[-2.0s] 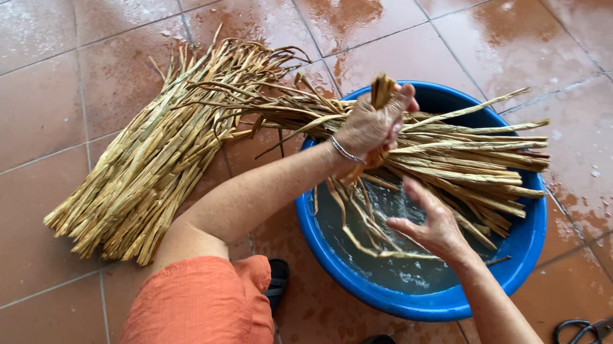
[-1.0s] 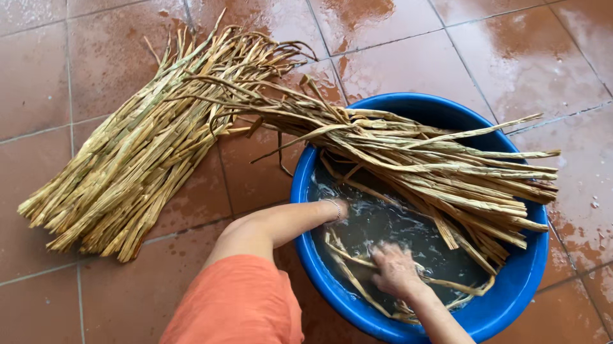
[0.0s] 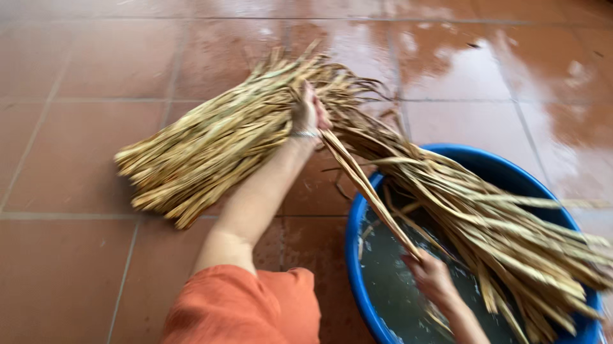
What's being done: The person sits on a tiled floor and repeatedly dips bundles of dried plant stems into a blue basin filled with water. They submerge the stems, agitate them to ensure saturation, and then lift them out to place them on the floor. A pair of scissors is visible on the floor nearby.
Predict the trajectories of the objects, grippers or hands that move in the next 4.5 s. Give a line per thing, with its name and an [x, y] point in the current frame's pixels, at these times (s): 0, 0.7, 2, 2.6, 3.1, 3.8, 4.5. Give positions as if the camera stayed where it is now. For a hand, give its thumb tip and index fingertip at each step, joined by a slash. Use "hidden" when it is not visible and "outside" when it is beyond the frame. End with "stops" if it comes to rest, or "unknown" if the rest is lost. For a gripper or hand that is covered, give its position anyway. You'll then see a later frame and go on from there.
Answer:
small bunch of dried stems: [366, 191] [311, 48] hidden hidden hidden hidden hidden
small bunch of dried stems: hidden hidden hidden hidden [496, 282] [476, 267] [492, 272]
left hand: [304, 79]/[312, 101] [184, 87]/[202, 89] [250, 114]/[254, 125] [478, 265]/[491, 261] [462, 268]/[462, 265] [513, 292]/[502, 303] [556, 299]/[541, 313]
right hand: [403, 258]/[404, 260] [337, 173]/[342, 163] [437, 276]/[438, 259] [469, 289]/[457, 292] [510, 290]/[500, 290] [523, 290]/[509, 282] [566, 299]/[548, 290]

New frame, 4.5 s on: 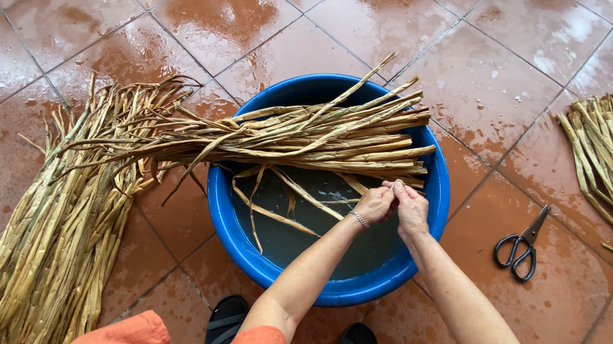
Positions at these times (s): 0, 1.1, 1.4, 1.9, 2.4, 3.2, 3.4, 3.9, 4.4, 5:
small bunch of dried stems: [350, 201] [449, 257] [401, 235] [341, 281] [350, 276] [353, 266] [348, 278] [350, 278] [339, 247] [308, 247]
left hand: [395, 187]/[397, 202] [381, 268]/[374, 269] [307, 238]/[308, 234] [354, 214]/[353, 210] [381, 209]/[381, 214] [305, 231]/[305, 229] [301, 214]/[306, 210] [325, 147]/[323, 142] [310, 228]/[310, 225] [379, 201]/[382, 214]
right hand: [398, 183]/[387, 184] [577, 221]/[576, 223] [557, 204]/[562, 213] [360, 224]/[368, 230] [383, 200]/[376, 206] [411, 178]/[405, 191] [361, 205]/[360, 210] [366, 215]/[371, 214] [385, 190]/[381, 193] [383, 196]/[379, 196]

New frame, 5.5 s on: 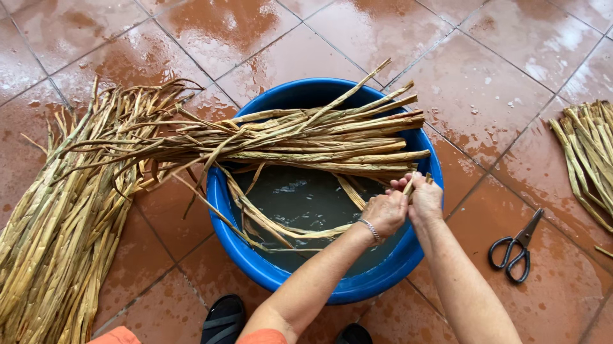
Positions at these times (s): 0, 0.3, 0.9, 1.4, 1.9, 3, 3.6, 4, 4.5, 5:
small bunch of dried stems: [321, 232] [349, 225] [397, 224] [389, 215] [333, 255] [330, 261] [325, 257] [328, 248] [331, 227] [379, 237]
left hand: [405, 197]/[399, 204] [420, 209]/[411, 211] [388, 234]/[379, 238] [301, 235]/[302, 233] [316, 162]/[308, 154] [299, 228]/[301, 222] [368, 209]/[367, 210] [376, 207]/[376, 211] [387, 214]/[383, 217] [317, 239]/[311, 240]
right hand: [416, 173]/[410, 176] [462, 159]/[462, 161] [529, 175]/[526, 168] [542, 180]/[529, 178] [348, 209]/[345, 212] [364, 210]/[366, 215] [382, 206]/[388, 201] [386, 199]/[379, 200] [435, 175]/[428, 175] [503, 185]/[498, 185]

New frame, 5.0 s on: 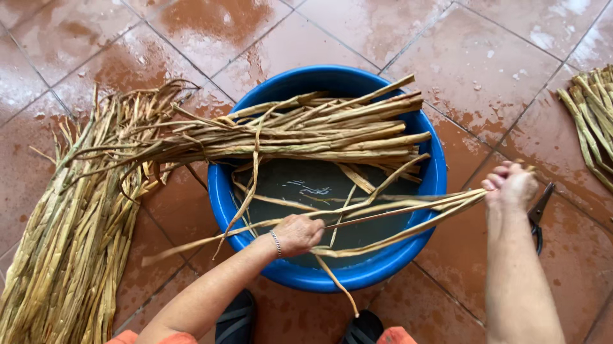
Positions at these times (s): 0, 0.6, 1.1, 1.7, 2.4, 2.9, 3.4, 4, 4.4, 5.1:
small bunch of dried stems: [383, 225] [363, 244] [354, 239] [370, 212] [404, 210] [417, 208] [421, 225] [362, 245] [336, 254] [347, 252]
left hand: [319, 231]/[313, 232] [396, 179]/[390, 173] [382, 183]/[386, 189] [398, 211]/[393, 215] [350, 237]/[344, 237] [301, 228]/[299, 226] [304, 179]/[302, 179] [281, 197]/[278, 194] [317, 181]/[317, 174] [340, 240]/[336, 234]
right hand: [511, 164]/[505, 164] [425, 170]/[413, 172] [388, 169]/[385, 171] [470, 144]/[468, 146] [528, 144]/[528, 146] [571, 172]/[570, 180] [573, 150]/[572, 164] [390, 174]/[387, 173] [354, 206]/[353, 202] [370, 196]/[371, 200]

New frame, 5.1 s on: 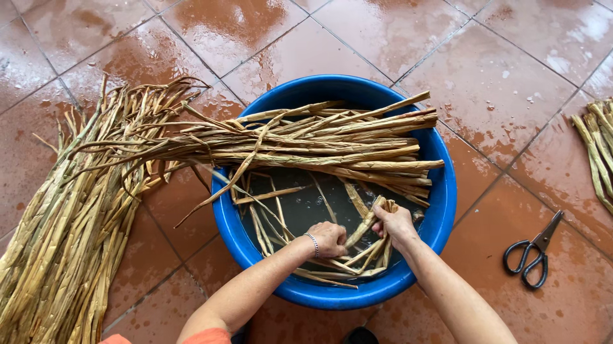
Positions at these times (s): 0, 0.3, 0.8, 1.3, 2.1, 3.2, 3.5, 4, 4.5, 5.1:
small bunch of dried stems: [350, 263] [344, 263] [322, 251] [313, 241] [364, 220] [354, 250] [345, 259] [348, 252] [348, 255] [366, 227]
left hand: [344, 250]/[340, 244] [368, 218]/[362, 211] [370, 206]/[368, 206] [375, 205]/[371, 213] [388, 226]/[380, 231] [308, 185]/[311, 179] [328, 170]/[326, 165] [311, 234]/[316, 225] [372, 200]/[369, 207] [410, 210]/[401, 216]
right hand: [375, 207]/[375, 211] [373, 205]/[378, 206] [376, 197]/[371, 199] [378, 190]/[374, 192] [458, 152]/[451, 154] [378, 185]/[383, 188] [347, 215]/[349, 209] [371, 200]/[375, 203] [377, 192]/[378, 201] [454, 166]/[454, 171]

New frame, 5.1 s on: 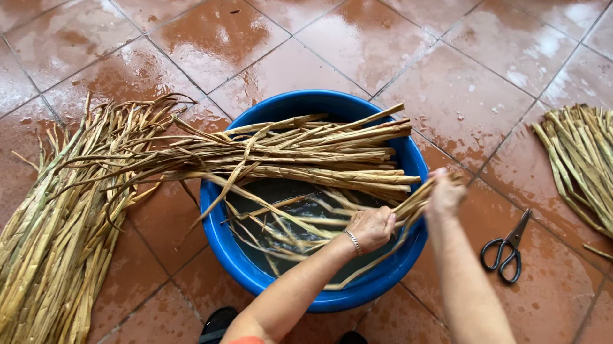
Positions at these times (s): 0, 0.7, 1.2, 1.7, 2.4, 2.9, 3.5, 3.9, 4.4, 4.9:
small bunch of dried stems: [354, 234] [416, 219] [423, 221] [418, 218] [366, 240] [364, 231] [403, 212] [354, 181] [267, 146] [124, 154]
left hand: [396, 216]/[388, 222] [334, 251]/[328, 252] [290, 226]/[288, 227] [311, 214]/[309, 217] [307, 235]/[302, 237] [273, 231]/[274, 229] [324, 224]/[317, 186] [405, 159]/[402, 152] [234, 41]/[251, 66] outside
right hand: [435, 173]/[435, 178] [535, 170]/[538, 172] unknown

